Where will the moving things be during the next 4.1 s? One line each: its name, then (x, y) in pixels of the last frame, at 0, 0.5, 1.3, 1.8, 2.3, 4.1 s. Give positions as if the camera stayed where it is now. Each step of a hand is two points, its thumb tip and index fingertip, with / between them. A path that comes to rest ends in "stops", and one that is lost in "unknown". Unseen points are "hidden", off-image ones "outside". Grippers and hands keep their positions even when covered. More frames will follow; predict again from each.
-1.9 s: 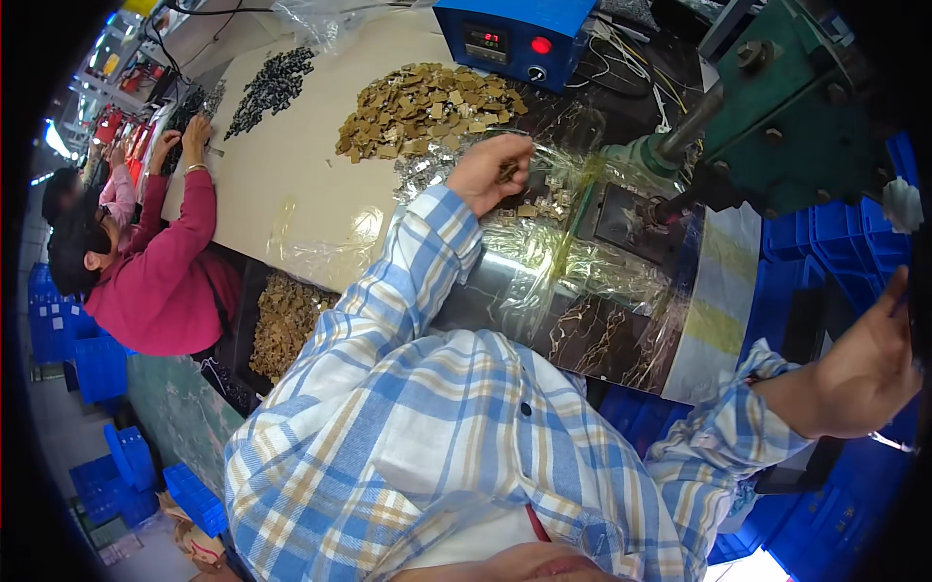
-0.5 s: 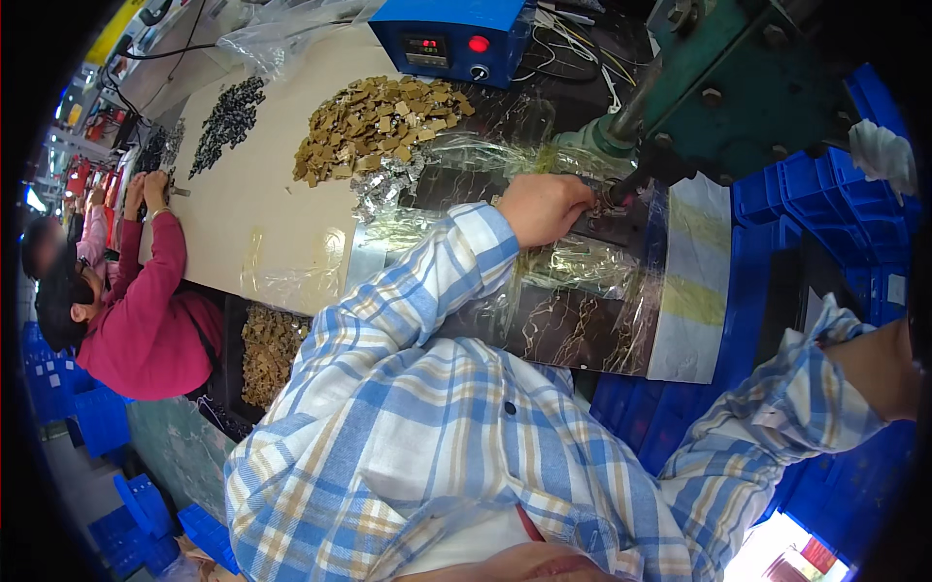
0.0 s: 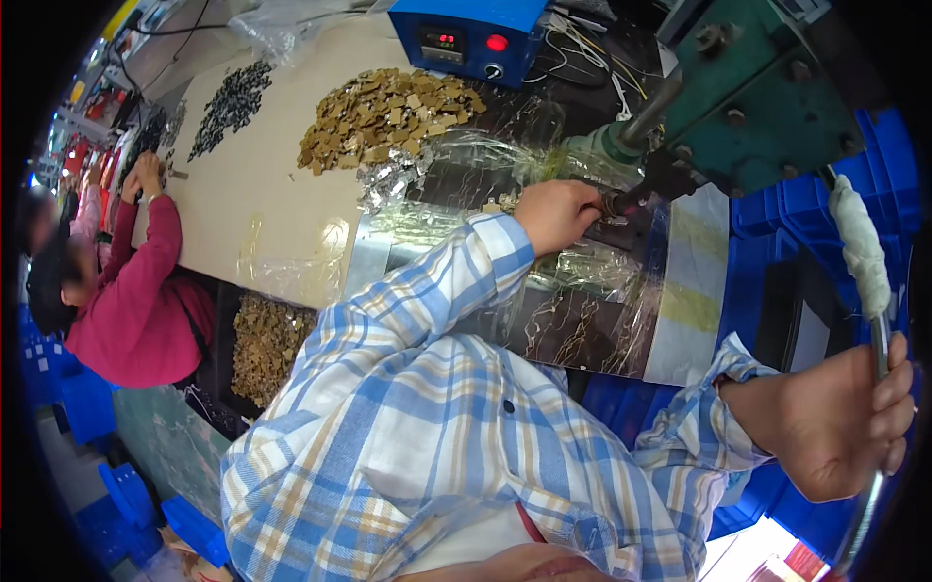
metal press lever with white wrapping: (859, 244) (875, 178) (866, 216) (857, 245) (870, 181) hidden
handful of assembled brass pieces: hidden hidden hidden hidden (467, 190) (445, 182)
left hand: (595, 216)/(595, 206) (508, 174)/(509, 177) (593, 213)/(593, 209) (595, 214)/(593, 206) (486, 166)/(490, 170) (462, 155)/(469, 158)
right hand: (880, 454)/(886, 450) (880, 293)/(888, 258) unknown

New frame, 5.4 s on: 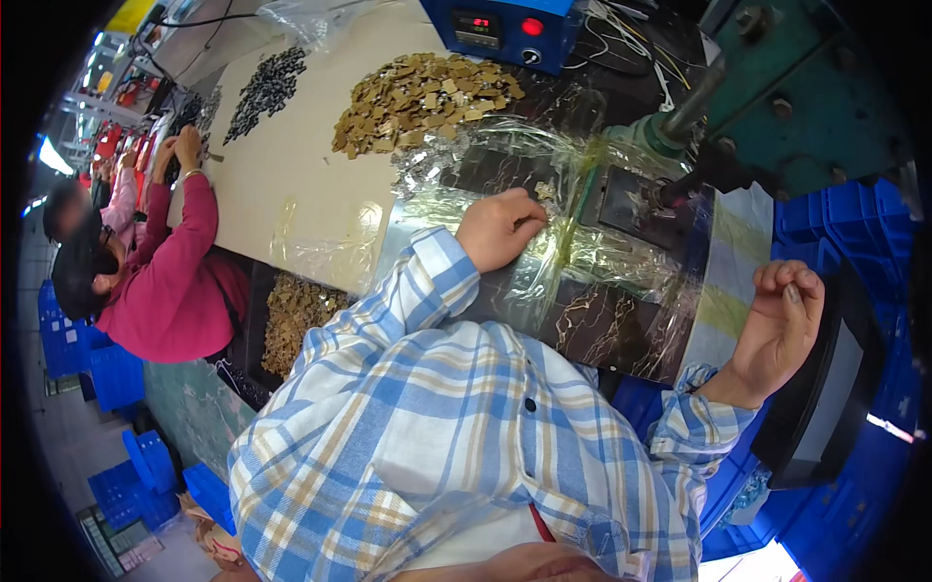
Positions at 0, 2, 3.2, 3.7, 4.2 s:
handful of assembled brass pieces: hidden (511, 181) hidden (535, 188) hidden
left hand: (539, 223)/(539, 218) (528, 156)/(530, 157) (626, 206)/(624, 197) (551, 165)/(555, 166) (498, 207)/(498, 200)

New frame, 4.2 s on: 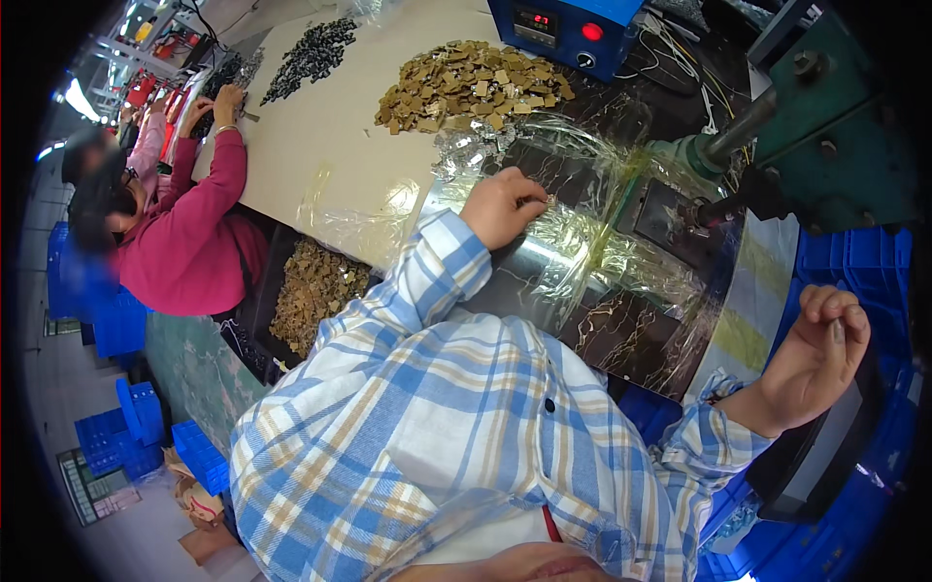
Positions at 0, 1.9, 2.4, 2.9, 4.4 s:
left hand: (538, 204)/(538, 197) (314, 221)/(308, 216) (319, 261)/(317, 256) (405, 181)/(401, 165) (432, 145)/(426, 138)
right hand: (833, 333)/(849, 311) (795, 526)/(807, 522) unknown

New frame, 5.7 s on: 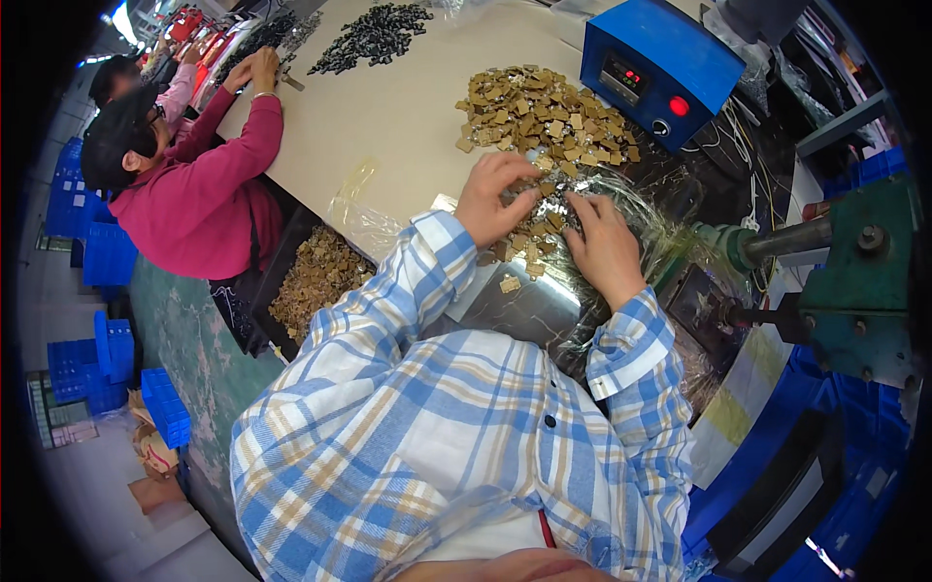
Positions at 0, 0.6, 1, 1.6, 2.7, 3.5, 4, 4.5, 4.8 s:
small batch of flat brass plates: (533, 240) (535, 284) (540, 262) (540, 262) (540, 262) (540, 262) (540, 262) (570, 236) (549, 243)
left hand: (536, 201)/(539, 181) (563, 259)/(563, 250) (645, 328)/(662, 305) (648, 382)/(660, 348) (624, 376)/(647, 357) (635, 365)/(653, 351) (560, 319)/(568, 261) (581, 266)/(584, 216) (561, 215)/(568, 183)
right hand: (572, 230)/(573, 197) (582, 250)/(585, 230) (681, 217)/(684, 200) (640, 189)/(642, 171) (622, 192)/(632, 175) (628, 197)/(637, 179) (600, 238)/(599, 209) (593, 202)/(593, 190) (595, 205)/(595, 184)

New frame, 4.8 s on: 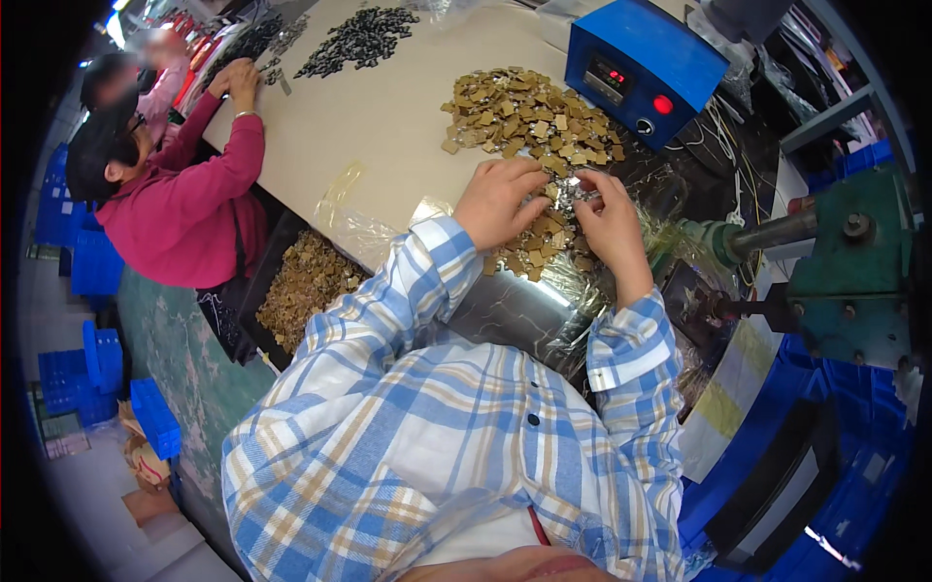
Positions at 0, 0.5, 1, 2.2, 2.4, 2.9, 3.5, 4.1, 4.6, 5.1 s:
small batch of flat brass plates: (542, 243) (542, 243) (542, 243) (542, 243) (542, 243) (542, 243) (542, 243) (540, 227) (523, 226) (523, 226)
small silver metal clip: hidden hidden hidden hidden (576, 319) (570, 323) (562, 328) (558, 318) (558, 321) (592, 303)
left hand: (545, 214)/(551, 182) (566, 209)/(569, 199) (588, 267)/(592, 255) (515, 185)/(516, 179) (549, 158)/(555, 153) (546, 159)/(543, 154) (525, 196)/(520, 178) (526, 242)/(534, 206) (506, 159)/(508, 146) (577, 300)/(584, 295)
right hand: (578, 203)/(578, 183) (599, 298)/(599, 286) (606, 321)/(603, 309) (582, 308)/(572, 302) (585, 317)/(574, 308) (591, 322)/(584, 317) (568, 334)/(565, 321) (564, 329)/(562, 318) (566, 332)/(564, 321) (593, 315)/(603, 307)

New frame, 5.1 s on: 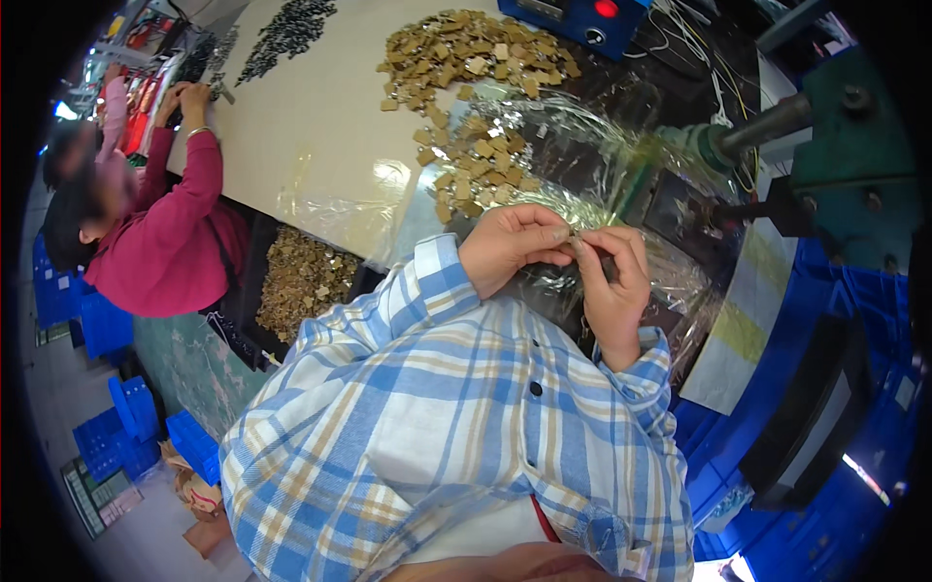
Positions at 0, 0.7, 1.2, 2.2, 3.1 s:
small silver metal clip: (574, 234) (582, 246) (568, 269) hidden hidden
small flat brass plate: (568, 234) (578, 246) (567, 271) hidden (555, 205)
left hand: (557, 233)/(566, 227) (569, 251)/(579, 237) (565, 263)/(573, 252) (444, 131)/(453, 116) (492, 183)/(502, 170)
right hand: (578, 247)/(587, 237) (586, 260)/(594, 249) (573, 280)/(577, 266) (541, 179)/(539, 164) (562, 198)/(562, 187)

